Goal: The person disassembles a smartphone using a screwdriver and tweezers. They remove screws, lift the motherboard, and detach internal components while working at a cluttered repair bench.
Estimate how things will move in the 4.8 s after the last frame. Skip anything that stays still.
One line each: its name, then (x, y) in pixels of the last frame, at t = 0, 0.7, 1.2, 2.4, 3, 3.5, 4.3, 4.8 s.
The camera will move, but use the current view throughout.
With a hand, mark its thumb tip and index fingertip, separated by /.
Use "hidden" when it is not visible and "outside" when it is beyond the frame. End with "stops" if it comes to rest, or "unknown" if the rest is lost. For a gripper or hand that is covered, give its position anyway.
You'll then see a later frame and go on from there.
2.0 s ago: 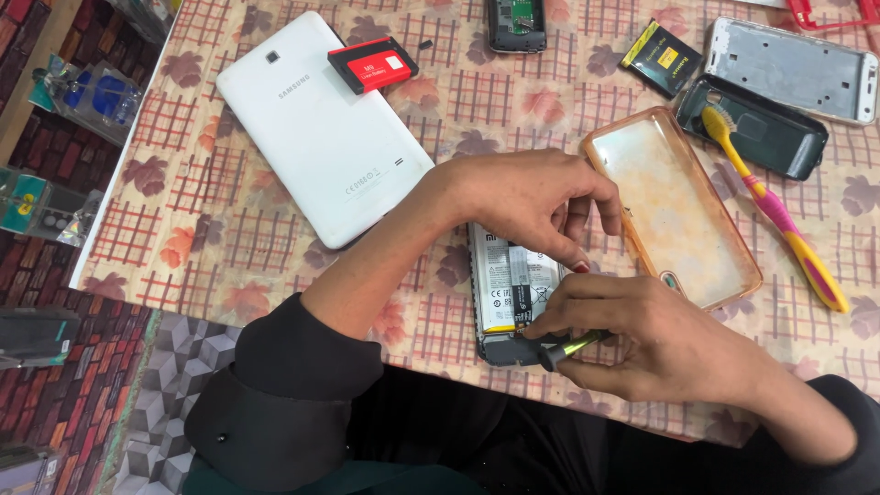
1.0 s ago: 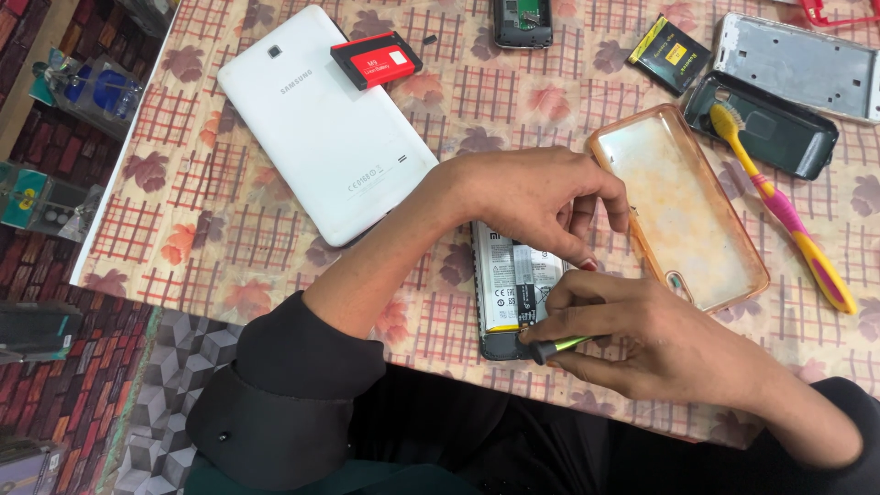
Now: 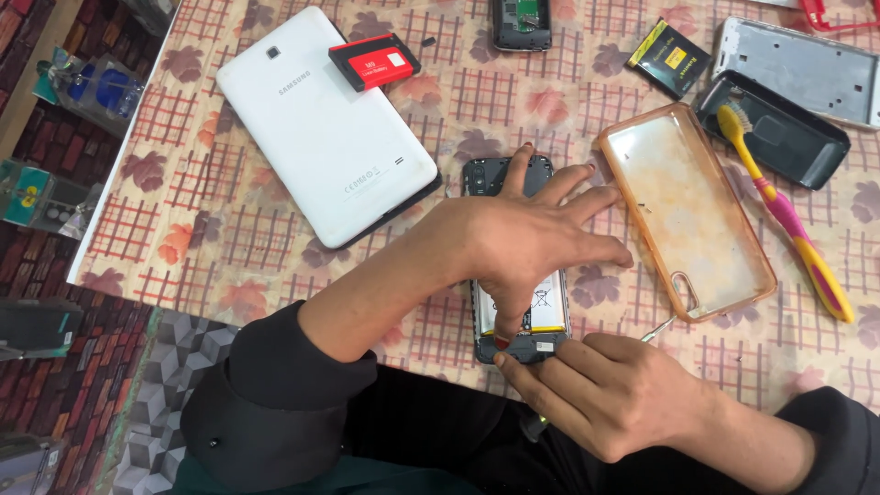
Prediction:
black and yellow-green precision screwdriver: (588, 384) (595, 391) (875, 156) (734, 161) (732, 166) (749, 182) (622, 277) (619, 281)
left hand: (486, 345)/(620, 262) (533, 323)/(629, 289) (508, 331)/(574, 316) (497, 360)/(632, 208) (505, 352)/(626, 201) (500, 350)/(630, 202) (511, 359)/(637, 210) (511, 360)/(634, 213)
right hand: (536, 377)/(515, 356) (533, 384)/(521, 372) (810, 191)/(844, 161) (705, 190)/(811, 122) (705, 190)/(816, 125) (696, 211)/(837, 130) (594, 314)/(679, 224) (590, 314)/(679, 231)

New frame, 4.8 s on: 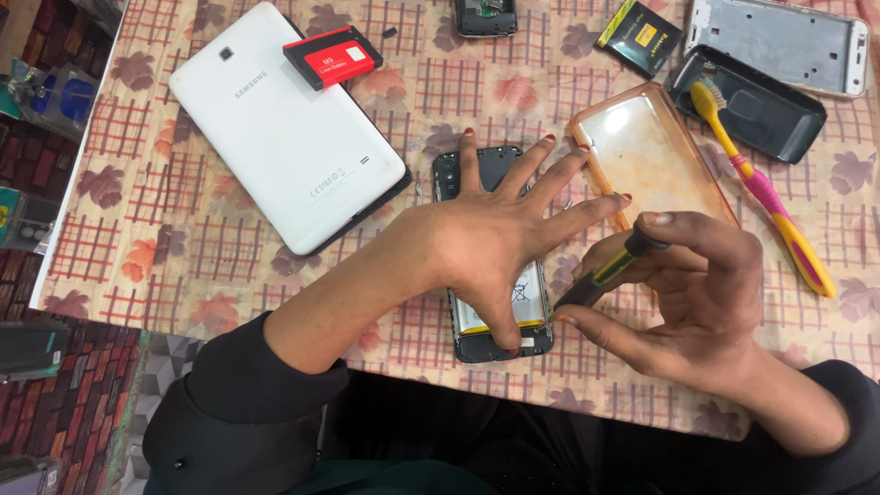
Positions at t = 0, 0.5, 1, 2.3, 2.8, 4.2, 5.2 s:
black and yellow-green precision screwdriver: (602, 276) (602, 284) (589, 322) (590, 338) (747, 140) (593, 309) (604, 330)
left hand: (498, 361)/(617, 201) (496, 362)/(617, 202) (494, 362)/(613, 203) (475, 359)/(619, 220) (483, 357)/(592, 197) (492, 355)/(616, 215) (493, 352)/(607, 213)
right hand: (575, 311)/(660, 224) (570, 317)/(657, 229) (572, 356)/(613, 303) (553, 370)/(606, 320) (710, 169)/(836, 91) (565, 352)/(652, 263) (684, 310)/(593, 331)

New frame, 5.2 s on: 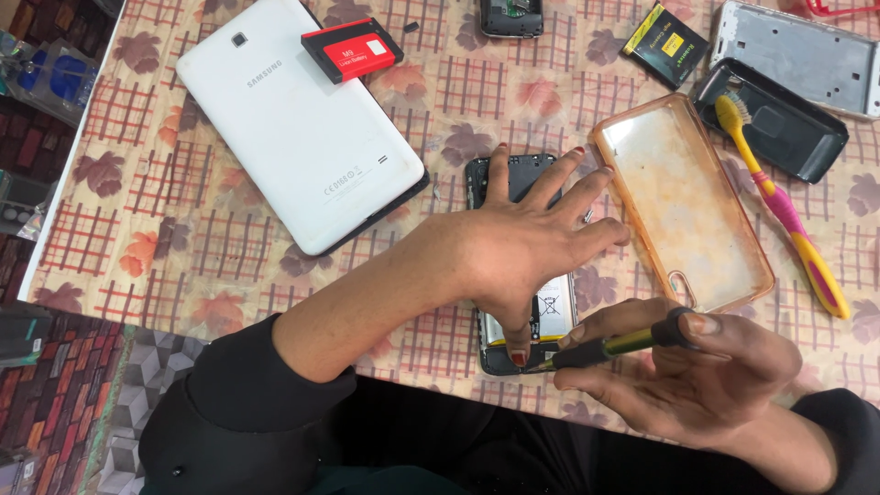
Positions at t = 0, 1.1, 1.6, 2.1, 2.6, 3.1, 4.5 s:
black and yellow-green precision screwdriver: (615, 345) (590, 409) (593, 422) (643, 321) (817, 145) (765, 155) (637, 357)
left hand: (501, 364)/(623, 227) (499, 367)/(613, 230) (502, 366)/(613, 229) (485, 362)/(618, 253) (485, 356)/(610, 254) (556, 169)/(595, 119) (496, 348)/(613, 204)
right hand: (698, 330)/(602, 345) (613, 456)/(518, 407) (589, 448)/(542, 386) (640, 354)/(735, 289) (754, 195)/outside (744, 169)/outside (620, 389)/(631, 314)

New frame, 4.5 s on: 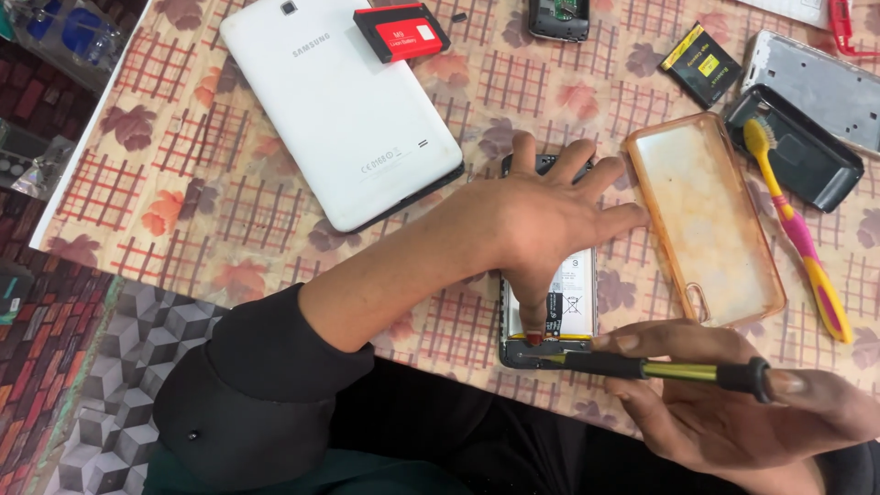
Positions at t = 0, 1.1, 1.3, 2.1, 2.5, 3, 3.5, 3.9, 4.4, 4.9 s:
black and yellow-green precision screwdriver: (649, 368) (628, 363) (633, 366) (628, 363) (644, 369) (649, 374) (642, 374) (645, 372) (639, 371) (679, 383)
left hand: (516, 347)/(641, 218) (529, 349)/(634, 221) (527, 350)/(633, 222) (529, 347)/(631, 225) (536, 347)/(631, 228) unknown
right hand: (632, 398)/(645, 327) (737, 349)/(620, 356) (741, 350)/(621, 356) (742, 361)/(632, 348) (638, 411)/(641, 348) (630, 402)/(648, 348) (631, 407)/(645, 350) (633, 406)/(645, 349) (642, 405)/(636, 346) (639, 363)/(735, 325)

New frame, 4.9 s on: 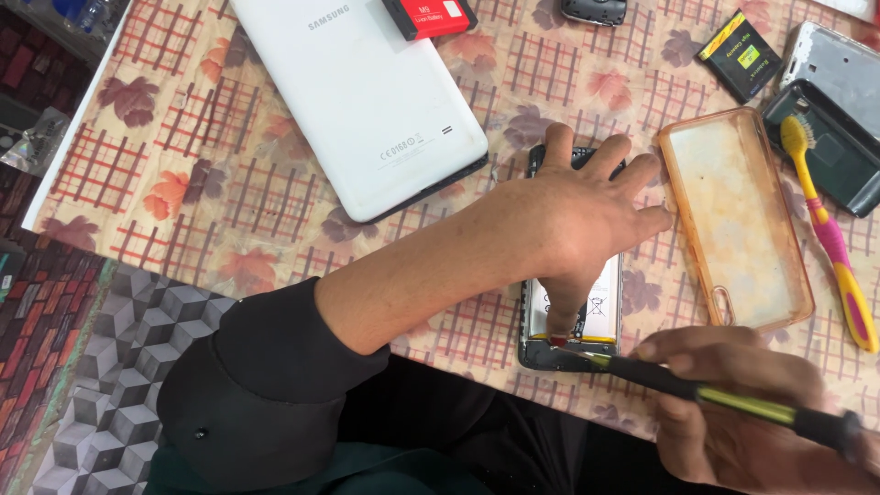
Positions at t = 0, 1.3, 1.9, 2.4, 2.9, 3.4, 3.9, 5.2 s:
black and yellow-green precision screwdriver: (704, 393) (757, 294) (775, 300) (762, 297) (773, 301) (779, 305) (725, 339) (651, 351)
left hand: (544, 349)/(657, 223) (579, 300)/(608, 298) (603, 275)/(626, 280) (598, 267)/(625, 276) (595, 266)/(624, 277) (595, 271)/(621, 279) (586, 305)/(625, 275) (578, 306)/(633, 260)
right hand: (661, 370)/(769, 337) (715, 299)/outside (734, 296)/outside (720, 300)/outside (733, 300)/outside (736, 300)/outside (678, 328)/outside (621, 352)/(742, 340)

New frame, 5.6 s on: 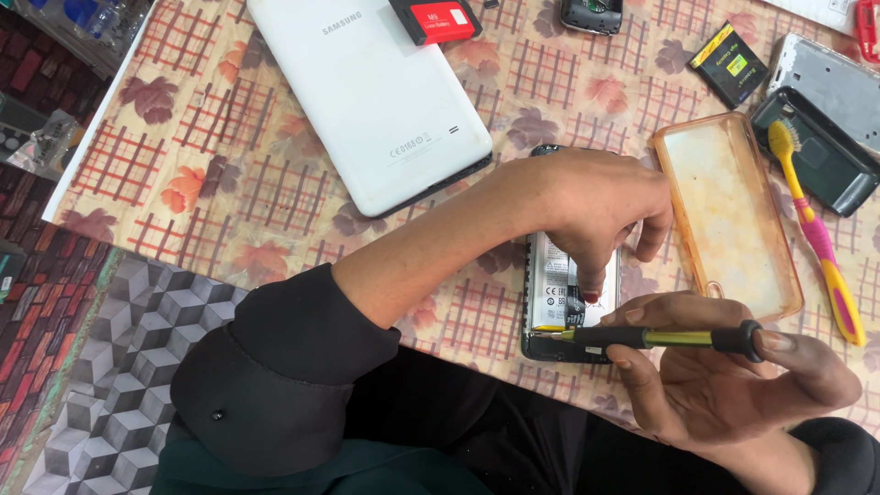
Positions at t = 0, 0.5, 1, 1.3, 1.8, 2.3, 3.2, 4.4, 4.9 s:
black and yellow-green precision screwdriver: (649, 337) (642, 334) (645, 334) (650, 351) (645, 348) (644, 359) (663, 356) (658, 348) (650, 350)
left hand: (577, 295)/(633, 252) (528, 327)/(648, 271) (516, 331)/(650, 277) (529, 334)/(647, 270) (531, 334)/(644, 267) (526, 326)/(643, 263) (531, 327)/(645, 260) stops
right hand: (619, 343)/(728, 329) (617, 342)/(734, 338) (628, 346)/(736, 350) (621, 373)/(659, 333) (623, 373)/(638, 352) (631, 397)/(644, 334) (637, 377)/(673, 336) (633, 368)/(651, 330) (635, 379)/(653, 333)

